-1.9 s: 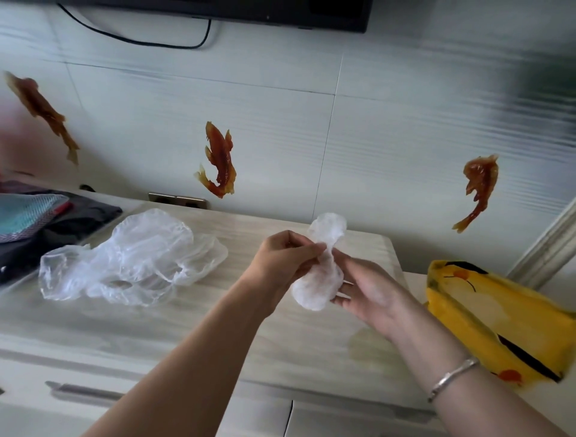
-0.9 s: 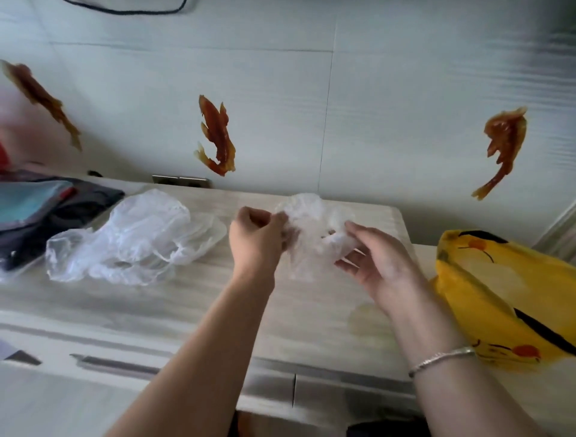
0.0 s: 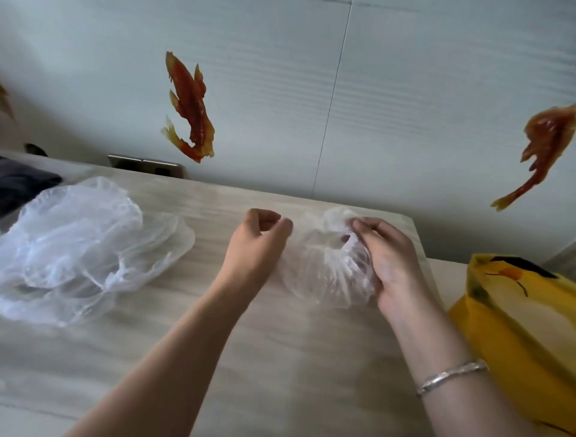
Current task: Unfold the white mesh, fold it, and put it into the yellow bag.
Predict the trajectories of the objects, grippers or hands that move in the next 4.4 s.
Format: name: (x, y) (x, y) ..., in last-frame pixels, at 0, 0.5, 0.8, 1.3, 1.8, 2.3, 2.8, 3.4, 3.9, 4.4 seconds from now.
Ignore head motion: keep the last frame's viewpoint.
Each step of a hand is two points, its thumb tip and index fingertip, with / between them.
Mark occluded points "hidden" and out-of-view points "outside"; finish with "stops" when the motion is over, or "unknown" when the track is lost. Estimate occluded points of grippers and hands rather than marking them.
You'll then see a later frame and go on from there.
translucent white plastic cover: (328, 259) (296, 265) (278, 243) (292, 271) (288, 255) (294, 276) (288, 250) (292, 256) (310, 253) (294, 263)
left hand: (288, 219)/(284, 215) (270, 205)/(270, 222) (238, 185)/(237, 210) (242, 228)/(223, 227) (283, 273)/(270, 226) (275, 270)/(263, 225) (279, 302)/(270, 253) (247, 236)/(242, 238) (297, 260)/(307, 235) (299, 271)/(281, 227)
right hand: (348, 226)/(346, 224) (328, 208)/(323, 221) (306, 226)/(306, 242) (341, 218)/(344, 227) (281, 282)/(299, 235) (307, 318)/(301, 254) (331, 252)/(325, 267) (335, 238)/(344, 253) (334, 240)/(341, 230) (308, 261)/(318, 229)

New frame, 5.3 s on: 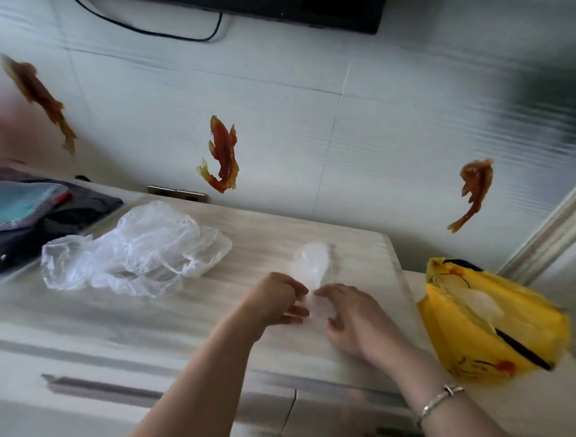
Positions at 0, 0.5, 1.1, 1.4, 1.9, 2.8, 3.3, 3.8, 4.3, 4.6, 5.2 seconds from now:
translucent white plastic cover: (313, 272) (340, 294) (337, 298) (336, 296) (330, 294) (332, 295) (339, 292) (353, 292) (411, 294) (451, 288) hidden
left hand: (284, 302)/(306, 295) (343, 320)/(335, 309) (324, 307)/(320, 318) (325, 295)/(318, 303) (308, 292)/(316, 289) (319, 282)/(311, 297) (328, 293)/(332, 281) (349, 263)/(343, 280) (390, 262)/(395, 265) (431, 252)/(429, 264) (460, 290)/(448, 307)
right hand: (323, 312)/(310, 283) (342, 330)/(338, 319) (342, 299)/(353, 329) (342, 300)/(349, 308) (335, 310)/(331, 303) (341, 288)/(349, 301) (343, 288)/(351, 289) (355, 274)/(362, 273) (432, 279)/(429, 274) (466, 285)/(459, 279) (477, 312)/(452, 299)

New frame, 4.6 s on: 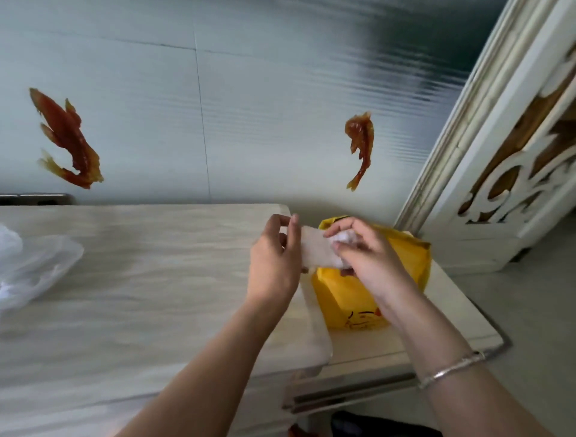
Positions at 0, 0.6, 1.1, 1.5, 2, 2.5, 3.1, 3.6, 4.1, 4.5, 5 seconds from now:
translucent white plastic cover: hidden hidden hidden hidden (25, 267) (78, 264) (185, 286) (211, 265) (238, 281) (218, 290) (174, 265)
left hand: (297, 215)/(301, 228) (337, 248)/(330, 266) (332, 255)/(335, 246) (235, 262)/(248, 241) (33, 303)/(49, 291) (40, 277)/(71, 251) (181, 265)/(176, 265) (158, 224)/(159, 231) (183, 223)/(176, 231) (162, 227)/(155, 241) (144, 231)/(139, 255)
right hand: (335, 242)/(325, 237) (365, 263)/(345, 255) (379, 258)/(361, 239) (296, 245)/(274, 237) (129, 278)/(99, 276) (88, 268)/(97, 253) (199, 257)/(193, 261) (228, 236)/(233, 249) (248, 237)/(255, 255) (227, 236)/(228, 252) (195, 238)/(201, 270)

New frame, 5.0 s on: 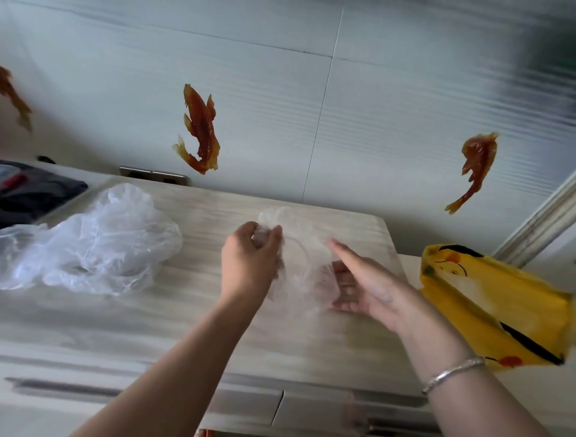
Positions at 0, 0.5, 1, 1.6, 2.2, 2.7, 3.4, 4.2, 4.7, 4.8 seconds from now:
translucent white plastic cover: (297, 261) (318, 290) (329, 298) (321, 277) (312, 283) (329, 282) (312, 280) (336, 319) (344, 301) (344, 300)
left hand: (276, 224)/(267, 246) (282, 270)/(272, 288) (299, 295)/(308, 281) (310, 298)/(295, 280) (276, 264)/(268, 265) (307, 284)/(322, 264) (299, 276)/(296, 252) (282, 317)/(315, 295) (345, 345)/(330, 327) (338, 328)/(320, 333)
right hand: (321, 240)/(319, 271) (345, 256)/(351, 259) (345, 326)/(337, 292) (352, 282)/(346, 290) (345, 263)/(355, 281) (348, 272)/(349, 257) (324, 290)/(328, 255) (343, 383)/(323, 324) (351, 312)/(354, 328) (355, 298)/(354, 323)

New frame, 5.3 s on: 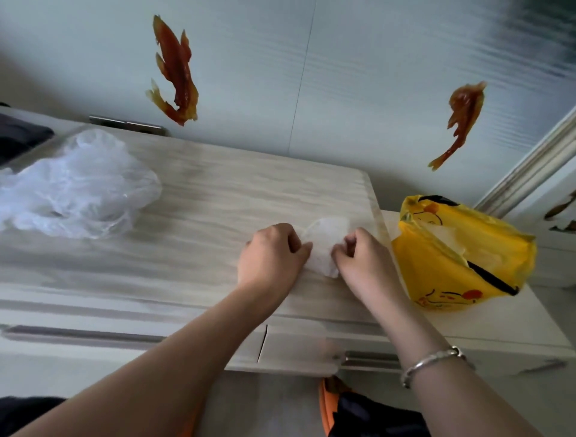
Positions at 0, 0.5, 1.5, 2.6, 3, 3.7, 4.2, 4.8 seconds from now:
translucent white plastic cover: (324, 244) (320, 244) (317, 242) (318, 238) (361, 213) hidden hidden hidden
left hand: (309, 240)/(295, 251) (301, 252)/(297, 242) (301, 239)/(288, 257) (286, 238)/(296, 229) (351, 201)/(337, 192) (424, 208)/(418, 202) (428, 202)/(424, 220) (259, 200)/(276, 196)
right hand: (335, 242)/(343, 245) (338, 249)/(334, 244) (328, 238)/(332, 244) (333, 228)/(342, 235) (374, 210)/(392, 206) (434, 230)/(423, 229) (452, 236)/(432, 221) (320, 213)/(296, 203)

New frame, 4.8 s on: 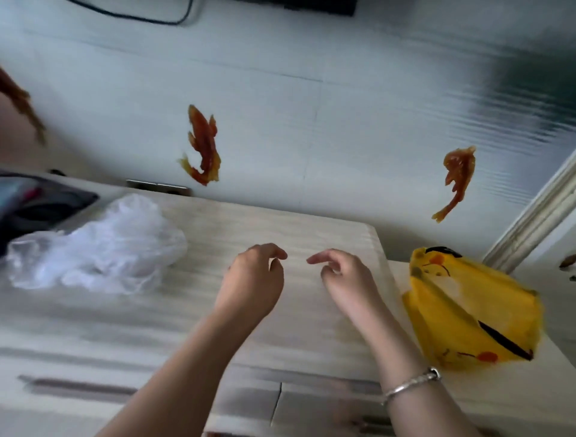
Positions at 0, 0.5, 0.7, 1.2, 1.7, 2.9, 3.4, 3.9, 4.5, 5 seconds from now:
translucent white plastic cover: hidden (145, 240) (158, 229) (254, 252) (322, 272) (340, 270) (336, 291) (321, 262) (327, 261) (316, 268)
left hand: (272, 258)/(287, 254) (155, 264)/(159, 258) (156, 245)/(165, 225) (243, 239)/(242, 226) (272, 236)/(271, 266) (314, 239)/(315, 253) (314, 229)/(316, 262) (310, 230)/(311, 246) (316, 230)/(316, 242) (292, 231)/(290, 240)
right hand: (328, 270)/(306, 260) (217, 274)/(192, 270) (220, 269)/(199, 256) (274, 270)/(275, 262) (357, 257)/(350, 271) (365, 252)/(360, 256) (347, 243)/(343, 258) (354, 244)/(342, 260) (329, 258)/(327, 259) (360, 242)/(345, 261)

